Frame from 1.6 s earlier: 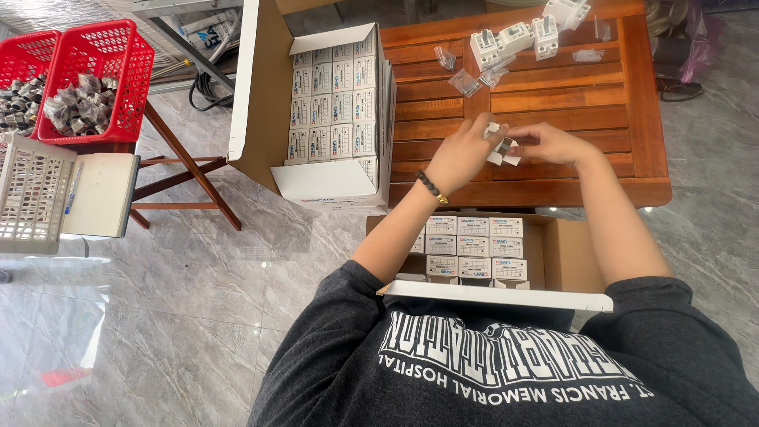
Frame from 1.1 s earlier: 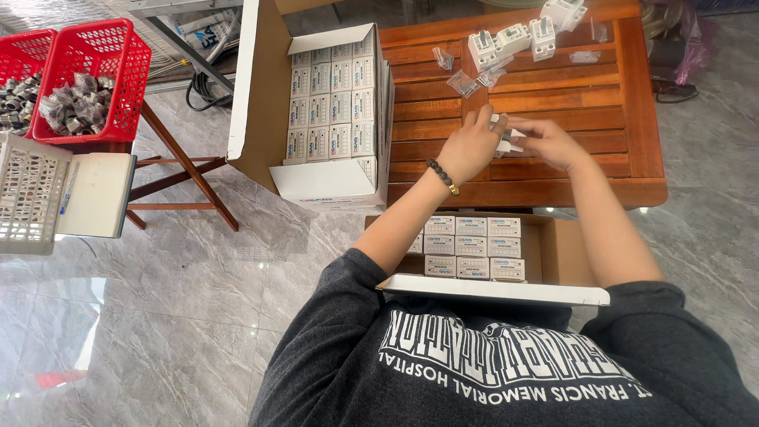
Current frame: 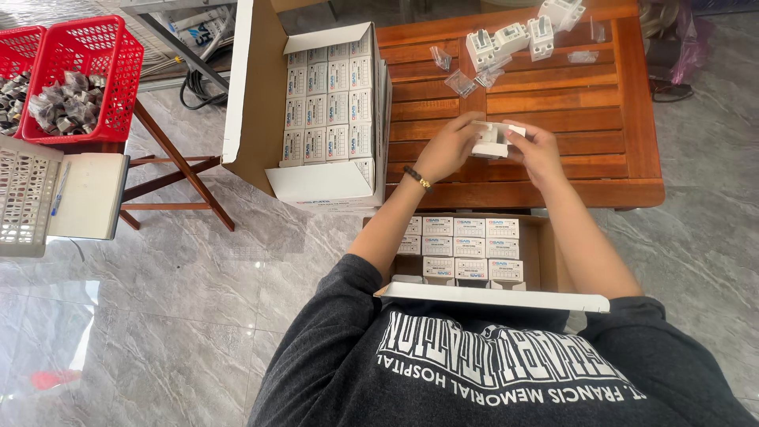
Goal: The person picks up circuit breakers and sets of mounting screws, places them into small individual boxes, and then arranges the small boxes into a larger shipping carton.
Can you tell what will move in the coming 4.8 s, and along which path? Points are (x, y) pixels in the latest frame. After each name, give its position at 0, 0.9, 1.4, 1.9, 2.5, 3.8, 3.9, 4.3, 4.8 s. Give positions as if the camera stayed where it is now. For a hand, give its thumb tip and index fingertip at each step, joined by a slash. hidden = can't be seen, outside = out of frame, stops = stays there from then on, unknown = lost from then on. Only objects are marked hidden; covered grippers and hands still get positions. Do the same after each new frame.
clear bag of screws: (581, 57) (581, 57) (577, 63) (574, 68) (538, 105) (500, 143) (502, 143) (495, 141) (502, 138)
left hand: (477, 133)/(485, 130) (460, 136)/(446, 111) (460, 135)/(449, 109) (464, 135)/(451, 110) (452, 127)/(451, 113) (492, 146)/(494, 149) (495, 144)/(498, 146) (493, 142)/(490, 139) (499, 155)/(503, 137)
right hand: (505, 131)/(506, 118) (574, 79)/(578, 49) (587, 84)/(578, 42) (581, 74)/(573, 77) (549, 95)/(546, 89) (505, 153)/(504, 152) (510, 154)/(506, 154) (511, 158)/(500, 157) (511, 153)/(511, 158)

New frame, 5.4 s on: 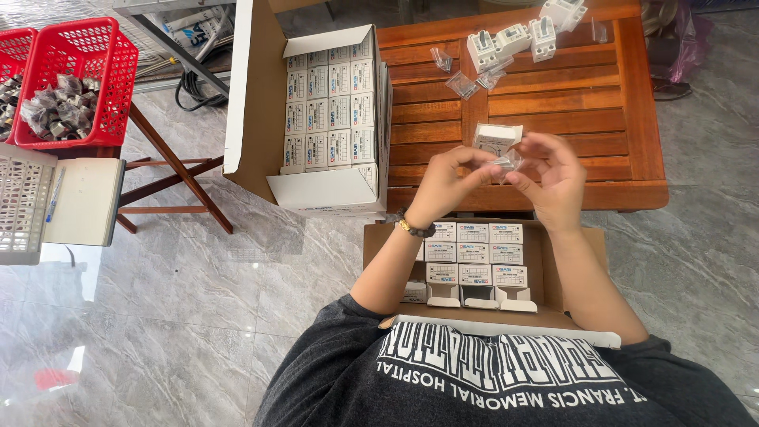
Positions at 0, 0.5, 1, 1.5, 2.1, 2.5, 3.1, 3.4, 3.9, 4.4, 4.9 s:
clear bag of screws: (503, 160) (497, 162) (496, 163) (499, 169) (489, 130) (504, 111) (503, 133) hidden hidden hidden hidden
left hand: (499, 171)/(499, 160) (495, 160)/(494, 155) (497, 166)/(494, 155) (496, 171)/(501, 160) (486, 134)/(489, 126) (492, 112)/(496, 101) (496, 128)/(502, 124) (502, 132)/(504, 130) (489, 98)/(490, 102) (481, 136)/(479, 123) (474, 156)/(484, 137)
right hand: (501, 173)/(525, 137) (494, 172)/(499, 164) (498, 172)/(501, 161) (505, 165)/(506, 160) (509, 148)/(524, 122) (501, 150)/(510, 125) (505, 157)/(502, 151) (506, 158)/(503, 153) (497, 157)/(511, 136) (523, 140)/(508, 136) (494, 164)/(498, 150)

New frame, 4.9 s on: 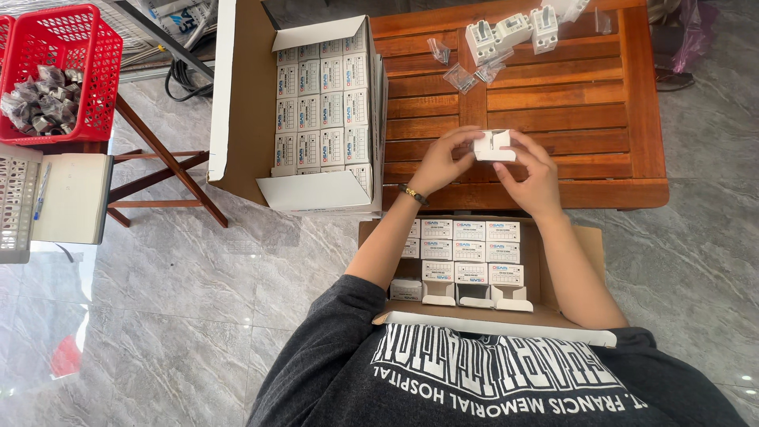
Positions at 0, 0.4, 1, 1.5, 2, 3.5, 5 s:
small white breaker box: (495, 146) (493, 153) (488, 155) (488, 158) (487, 161) (394, 259) (402, 271)
left hand: (474, 154)/(484, 134) (482, 158)/(484, 145) (480, 155)/(480, 152) (480, 151)/(482, 144) (478, 172)/(486, 151) (377, 271)/(383, 243) (454, 281)/(457, 263)
right hand: (495, 163)/(499, 148) (505, 156)/(506, 152) (505, 154)/(504, 147) (500, 152)/(500, 145) (503, 150)/(502, 143) (476, 179)/(470, 176) (524, 317)/(514, 302)

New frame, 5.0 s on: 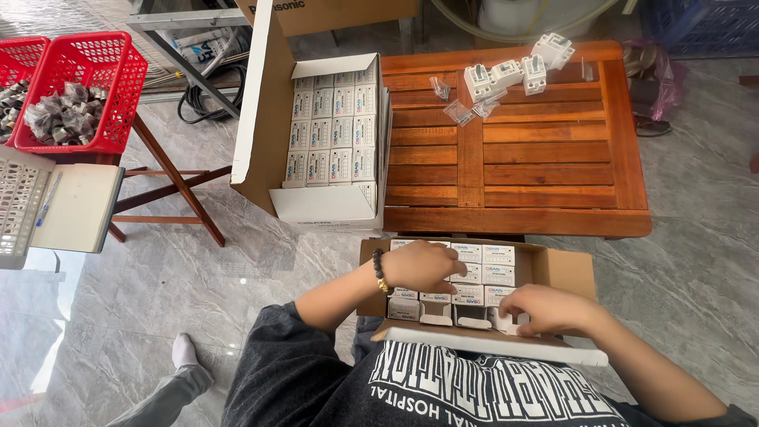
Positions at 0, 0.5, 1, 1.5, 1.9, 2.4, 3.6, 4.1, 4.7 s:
small white breaker box: (504, 319) (517, 306) (487, 157) (437, 134) (424, 135) stops
white circuit breaker: (534, 75) (534, 75) (534, 75) (534, 75) (534, 75) (523, 71) (536, 72) (482, 141) (491, 171)
left hand: (454, 293)/(456, 277) (494, 276)/(498, 260) (492, 190)/(498, 151) (450, 190)/(447, 149) (443, 193)/(432, 157) (447, 195)/(433, 150) (450, 189)/(433, 147) (430, 142)/(448, 109) (472, 176)/(478, 150)
right hand: (520, 333)/(510, 319) (539, 306)/(542, 311) (507, 173)/(502, 161) (450, 174)/(448, 173) (439, 177)/(433, 172) (513, 84)/(519, 66) (532, 89)/(546, 68) (491, 162)/(501, 124) (477, 167)/(497, 154)

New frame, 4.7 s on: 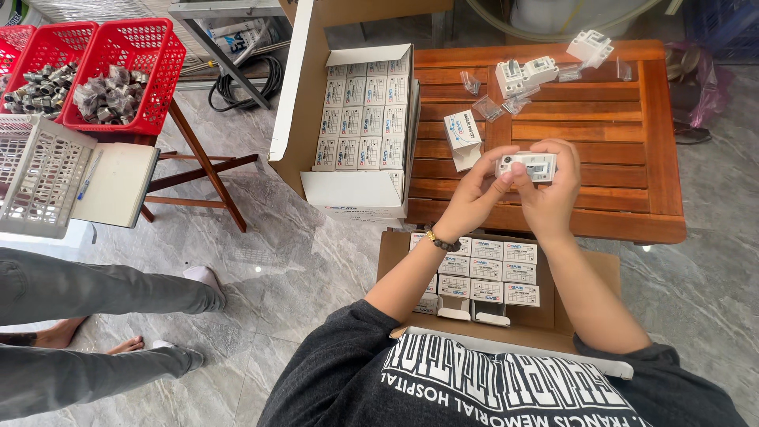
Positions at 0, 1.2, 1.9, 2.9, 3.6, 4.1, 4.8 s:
small white breaker box: (463, 133) (463, 133) (463, 133) (463, 133) (463, 133) (463, 133) (455, 119)
white circuit breaker: (527, 167) (504, 171) (511, 166) (497, 167) (498, 176) (517, 169) (471, 128)
left hand: (506, 172)/(514, 145) (504, 163)/(494, 149) (503, 182)/(493, 137) (501, 180)/(495, 141) (507, 193)/(496, 139) (507, 195)/(504, 153) (467, 155)/(448, 128)
right hand: (513, 162)/(535, 150) (492, 180)/(508, 155) (513, 179)/(534, 146) (507, 184)/(528, 149) (503, 183)/(495, 166) (553, 161)/(511, 158) (482, 137)/(481, 119)

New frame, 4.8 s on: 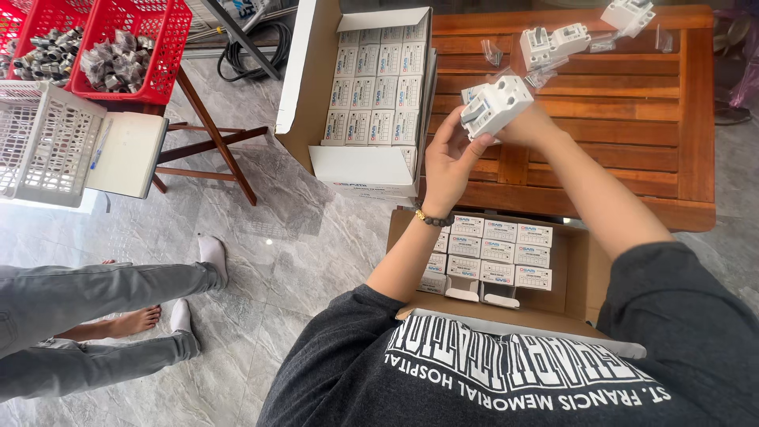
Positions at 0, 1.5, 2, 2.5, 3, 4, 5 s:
small white breaker box: (477, 95) (507, 163) (513, 159) (517, 157) (522, 157) (524, 152) (511, 142)
white circuit breaker: (496, 106) (512, 130) (503, 134) (504, 140) (518, 136) (509, 139) (506, 139)
left hand: (488, 136)/(468, 105) (507, 142)/(494, 117) (494, 148)/(489, 123) (494, 151)/(500, 123) (509, 149)/(527, 126) (503, 157)/(518, 133) (495, 135)/(503, 112)
right hand: (505, 116)/(504, 96) (501, 155)/(503, 143) (527, 154)/(520, 151) (512, 175)/(527, 147) (514, 172)/(532, 139) (516, 168)/(531, 138) (567, 70)/(565, 58)

